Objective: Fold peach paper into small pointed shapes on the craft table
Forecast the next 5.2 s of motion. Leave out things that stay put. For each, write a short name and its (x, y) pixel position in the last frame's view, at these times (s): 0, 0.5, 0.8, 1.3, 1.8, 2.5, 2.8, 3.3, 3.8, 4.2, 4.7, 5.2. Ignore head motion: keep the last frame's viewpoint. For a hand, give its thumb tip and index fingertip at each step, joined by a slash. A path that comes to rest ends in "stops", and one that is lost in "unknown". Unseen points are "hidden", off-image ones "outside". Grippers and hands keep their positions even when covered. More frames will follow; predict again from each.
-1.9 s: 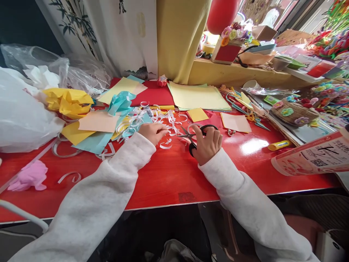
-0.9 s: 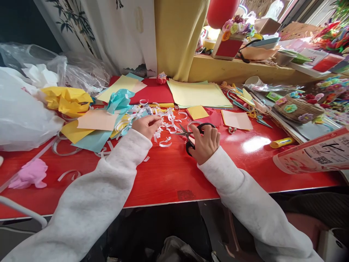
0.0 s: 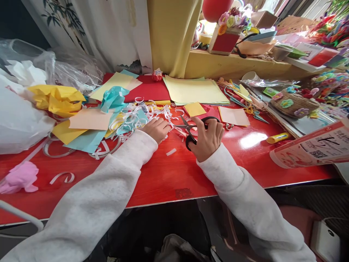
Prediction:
black-handled scissors: (189, 129) (200, 125) (233, 121) (234, 142) (226, 149) stops
pointed folded peach paper: (181, 132) (181, 132) (181, 132) (198, 129) (204, 143) (200, 146) (201, 143) (201, 143) (199, 143) (192, 150) (187, 155) (187, 155)
left hand: (168, 129)/(169, 130) (162, 131)/(167, 131) (168, 129)/(168, 126) (190, 134)/(190, 131) (198, 140)/(200, 137) (199, 133)/(192, 123) (208, 149)/(203, 149) (207, 147)/(203, 149) (205, 147)/(202, 148) (197, 156)/(188, 160) (186, 149)/(178, 153) (170, 187)/(170, 180)
right hand: (194, 137)/(193, 118) (202, 131)/(208, 112) (230, 127)/(246, 112) (223, 149)/(234, 136) (223, 149)/(225, 141) (206, 156)/(198, 158) (207, 155)/(200, 159) (207, 155)/(197, 158) (206, 158)/(198, 159) (221, 154)/(217, 155) (192, 134)/(194, 131) (191, 123)/(193, 126)

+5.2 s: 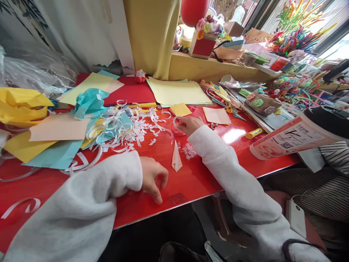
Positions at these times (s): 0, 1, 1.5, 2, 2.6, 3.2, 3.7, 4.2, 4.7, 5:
thin roll of tape: (180, 124) (177, 111) (174, 134) (171, 135) (163, 129) (163, 132) (165, 130) (195, 117) (190, 128) (190, 128)
left hand: (163, 197)/(162, 188) (136, 134)/(138, 134) (168, 138)/(169, 125) (164, 133)/(166, 131) (164, 130)/(161, 125) (158, 129)/(158, 129) (155, 129)/(156, 131) (157, 136)/(163, 133) (163, 136)/(166, 136) (162, 134)/(167, 128)
right hand: (179, 125)/(181, 128) (194, 100)/(189, 105) (180, 111)/(175, 121) (173, 123)/(172, 130) (167, 129)/(161, 127) (168, 131)/(162, 132) (165, 130)/(160, 132) (192, 108)/(187, 109) (197, 109)/(196, 89) (179, 131)/(175, 112)

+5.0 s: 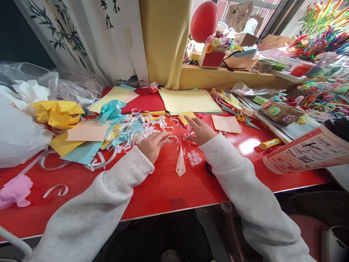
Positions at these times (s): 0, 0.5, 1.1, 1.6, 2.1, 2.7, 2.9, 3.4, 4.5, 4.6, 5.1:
pointed folded peach paper: (181, 164) (181, 164) (181, 164) (172, 145) (171, 141) stops
left hand: (167, 140)/(172, 134) (167, 140)/(171, 134) (186, 168)/(175, 159) (176, 148)/(175, 149) (175, 141)/(174, 140) stops
right hand: (185, 137)/(182, 120) (171, 142)/(175, 142) (181, 127)/(186, 127) (204, 116)/(204, 119) (181, 140)/(183, 144) (180, 142)/(185, 147) (180, 143)/(186, 148) (179, 144)/(184, 148) (179, 145)/(186, 150) (179, 145)/(186, 150) (179, 144)/(191, 149)

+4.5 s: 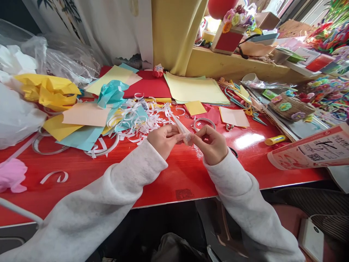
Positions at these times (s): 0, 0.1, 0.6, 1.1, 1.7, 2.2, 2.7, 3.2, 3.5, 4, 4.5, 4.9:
pointed folded peach paper: (184, 132) (184, 133) (183, 131) (182, 138) (177, 150) stops
thin roll of tape: (204, 125) (204, 125) (204, 125) (204, 125) (201, 126) (181, 124) (187, 114) (180, 125) (177, 122) (182, 129) (191, 125) (197, 122)
left hand: (190, 134)/(188, 131) (189, 134)/(188, 131) (188, 133)/(187, 131) (190, 133)/(184, 136) (181, 143)/(171, 134) (181, 129)/(178, 121) (181, 128)/(179, 121) (177, 125)/(179, 121) (173, 124)/(178, 115) (180, 129)/(180, 126) (178, 136)/(184, 131) (173, 129)/(186, 127)
right hand: (190, 135)/(197, 141) (189, 135)/(197, 141) (190, 134)/(202, 140) (190, 136)/(189, 143) (199, 131)/(205, 130) (187, 125)/(181, 126) (186, 126)/(186, 119) (182, 130)/(179, 117) (186, 127)/(180, 125) (185, 130)/(179, 129) (191, 126)/(184, 123) (197, 121)/(191, 113)

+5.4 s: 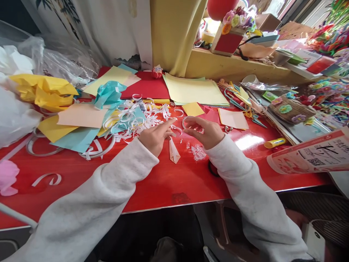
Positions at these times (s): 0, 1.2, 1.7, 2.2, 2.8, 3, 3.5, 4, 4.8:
pointed folded peach paper: (173, 152) (179, 151) (177, 147) (175, 137) (175, 135) (175, 134) (175, 134) (174, 135) (180, 136)
left hand: (172, 131)/(179, 120) (178, 150)/(175, 141) (170, 149)/(176, 140) (180, 144)/(176, 141) (185, 140)/(178, 135) (186, 140)/(178, 136) (186, 141)/(178, 137) (185, 139)/(177, 137) (184, 133)/(178, 132)
right hand: (184, 133)/(185, 123) (203, 111)/(202, 116) (195, 117)/(196, 120) (191, 121)/(192, 124) (180, 131)/(184, 134) (179, 131)/(185, 134) (179, 133)/(184, 135) (177, 133)/(183, 131) (182, 128)/(183, 135)

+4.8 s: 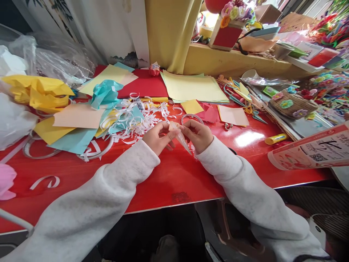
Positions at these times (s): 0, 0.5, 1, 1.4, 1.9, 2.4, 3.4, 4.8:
pointed folded peach paper: (178, 135) (172, 133) (182, 125) (184, 130) (176, 139) (168, 131) (167, 129) (175, 125)
left hand: (183, 132)/(177, 130) (175, 128)/(170, 121) (178, 131)/(171, 128) (180, 137)/(178, 134) (176, 132)/(167, 121) (174, 126)/(169, 130) (171, 118)/(164, 123) (174, 138)/(177, 135)
right hand: (180, 127)/(182, 134) (175, 134)/(175, 141) (189, 120)/(187, 115) (185, 121)/(186, 132) (176, 131)/(177, 131) (170, 144)/(173, 144) (175, 140)/(170, 144) (180, 135)/(174, 140)

